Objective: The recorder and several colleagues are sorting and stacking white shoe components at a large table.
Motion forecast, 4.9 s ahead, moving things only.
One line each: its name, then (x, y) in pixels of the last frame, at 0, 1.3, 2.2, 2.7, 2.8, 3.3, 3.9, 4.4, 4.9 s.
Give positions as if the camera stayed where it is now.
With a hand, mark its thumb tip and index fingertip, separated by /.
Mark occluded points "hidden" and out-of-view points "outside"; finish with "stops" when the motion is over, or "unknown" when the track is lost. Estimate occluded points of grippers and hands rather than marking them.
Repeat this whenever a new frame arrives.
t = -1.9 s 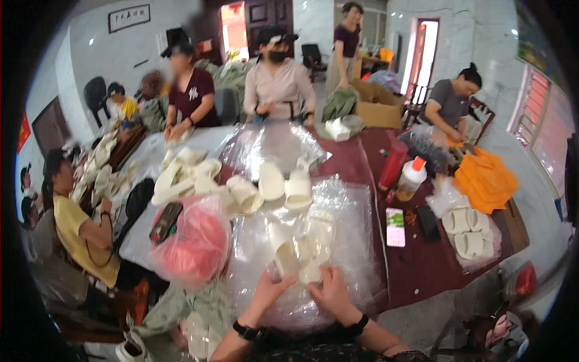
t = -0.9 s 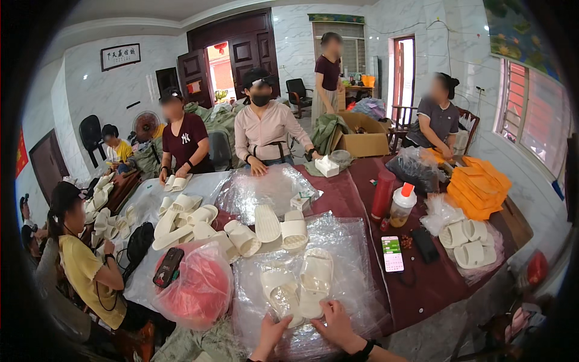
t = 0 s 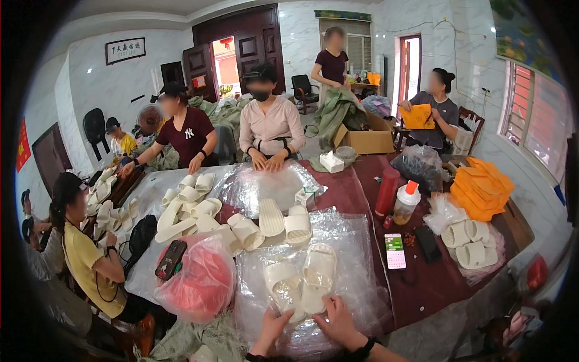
bagged pair of white slippers: (301, 281) (305, 274) (152, 338) outside outside outside hidden hidden hidden
pair of white quilted slippers: (285, 222) (285, 222) (285, 222) (285, 222) (285, 222) (285, 222) (285, 222) (282, 221) (272, 187)
left hand: (293, 311)/(286, 300) (288, 321)/(285, 312) outside/(144, 358) outside outside outside (281, 266)/(271, 247) (261, 230)/(263, 219) (254, 189)/(256, 186)

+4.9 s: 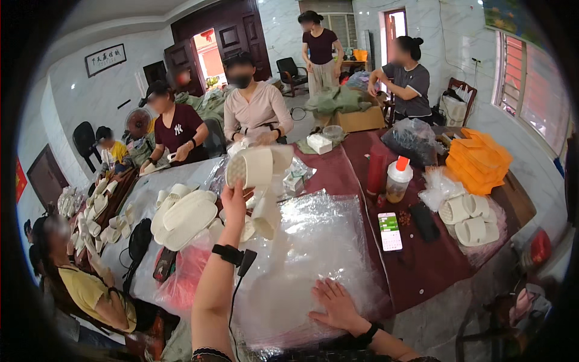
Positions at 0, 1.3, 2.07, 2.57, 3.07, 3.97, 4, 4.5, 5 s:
pair of white quilted slippers: (257, 176) (304, 264) (298, 262) (299, 243) (302, 288) (327, 279) (328, 279) (332, 281) (342, 280)
clear plastic bag: hidden (266, 292) (266, 292) (266, 292) (266, 292) (266, 292) (266, 292) (273, 276) (278, 276)
left hand: (239, 180)/(241, 178) (293, 321)/(265, 295) (296, 321)/(268, 298) (298, 318)/(270, 296) (299, 320)/(271, 297) (310, 313)/(296, 290) (310, 313)/(297, 290) (308, 317)/(302, 294) (303, 314)/(305, 298)
right hand: (311, 314)/(316, 289) (319, 308)/(321, 284) (305, 264)/(305, 250) (307, 237)/(311, 235) (301, 289)/(308, 283) (333, 281)/(341, 281) (334, 280)/(342, 280) (333, 283)/(341, 279) (350, 280)/(356, 279)

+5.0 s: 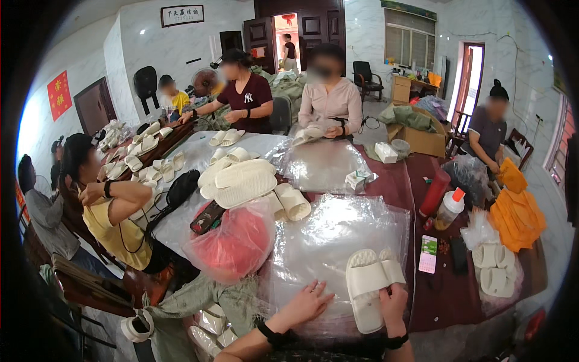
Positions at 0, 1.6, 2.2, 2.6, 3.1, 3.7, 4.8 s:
pair of white quilted slippers: (375, 285) (362, 307) (349, 274) (335, 264) (337, 259) (337, 259) (326, 264)
left hand: (324, 307)/(333, 292) (343, 298)/(349, 286) (357, 312)/(369, 295) (359, 327)/(375, 312) (321, 315)/(320, 288) (312, 297)/(301, 270) (280, 294)/(281, 294)
right hand: (381, 288)/(386, 289) (357, 314)/(364, 308) (348, 295)/(353, 295) (338, 277)/(343, 280) (335, 303)/(335, 285) (393, 283)/(399, 273) (375, 302)/(378, 301)

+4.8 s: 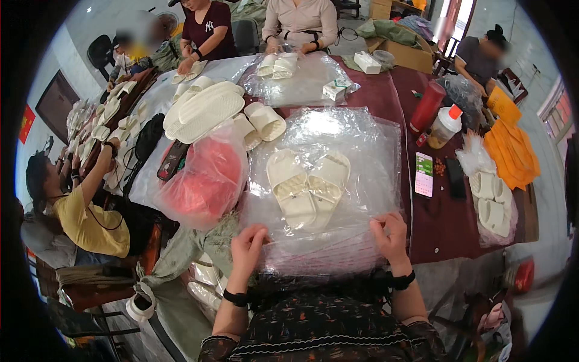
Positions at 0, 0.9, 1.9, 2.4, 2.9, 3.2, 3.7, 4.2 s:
pair of white quilted slippers: (308, 188) (313, 185) (314, 189) (318, 189) (323, 185) (330, 197) (301, 208) (195, 287)
clear plastic bag: (317, 186) (319, 185) (316, 188) (319, 186) (325, 187) (334, 198) (305, 208) (200, 293)
left hand: (263, 231)/(265, 230) (304, 230)/(302, 205) (292, 218)/(265, 199) (305, 208)/(301, 199) (306, 214)/(311, 206) (300, 230)/(309, 214) (286, 248)/(287, 236) (180, 296)/(180, 296)
right hand: (370, 229)/(373, 229) (365, 209)/(373, 196) (334, 216)/(340, 202) (335, 217)/(343, 203) (355, 220)/(365, 211) (362, 226)/(378, 201) (336, 244)/(339, 223) (346, 238)/(349, 216)

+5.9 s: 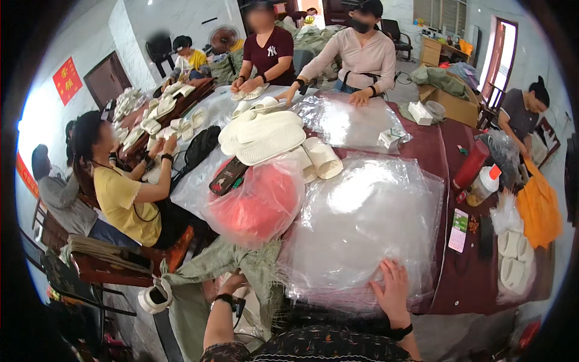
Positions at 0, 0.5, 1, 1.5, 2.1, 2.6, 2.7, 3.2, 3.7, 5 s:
clear plastic bag: (242, 306) (250, 315) hidden hidden hidden hidden hidden hidden hidden hidden
pair of white smooth slippers: (266, 137) (266, 137) (276, 136) (279, 131) (307, 120) (371, 158) (391, 160) (369, 215) (369, 219) (377, 234)
left hand: (244, 278)/(247, 274) (259, 201)/(253, 185) (275, 158)/(273, 153) (274, 143)/(273, 137) (253, 141)/(257, 133) (304, 173)/(320, 157) (314, 173)/(330, 158) (321, 221)/(328, 213) (337, 230)/(325, 211) (345, 270)/(337, 238)
right hand: (372, 282)/(383, 264) (373, 282)/(386, 264) (373, 280)/(385, 264) (372, 280)/(384, 264) (369, 278)/(380, 261) (380, 281)/(391, 263) (381, 284)/(393, 268) (374, 282)/(386, 264) (373, 283)/(385, 265) (407, 255)/(420, 247)

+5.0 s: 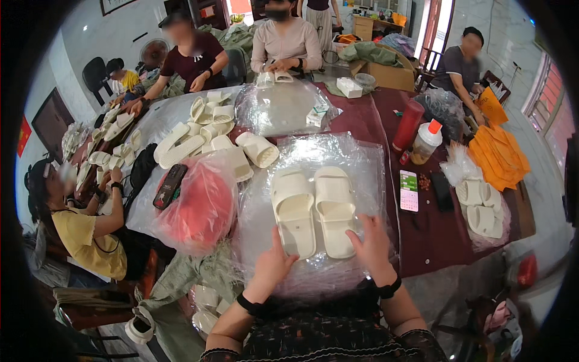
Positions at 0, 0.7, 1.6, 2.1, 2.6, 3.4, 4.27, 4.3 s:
pair of white smooth slippers: (315, 213) (322, 201) (340, 265) (335, 273) (345, 260) (355, 259) (348, 253) (348, 253)
clear plastic bag: (312, 217) (312, 217) (309, 205) (313, 208) (312, 205) (316, 206) (310, 218) (309, 217)
left hand: (296, 257)/(277, 227) (302, 273)/(298, 250) (307, 234)/(308, 223) (299, 217)/(299, 218) (309, 245)/(313, 227) (305, 231)/(305, 221) (313, 252)/(320, 230) (313, 253)/(321, 231)
right hand: (353, 226)/(365, 215) (323, 194)/(335, 204) (359, 273)/(353, 258) (346, 285)/(347, 273) (365, 269)/(360, 249) (365, 260)/(368, 258) (341, 258)/(349, 256) (342, 257)/(350, 255)

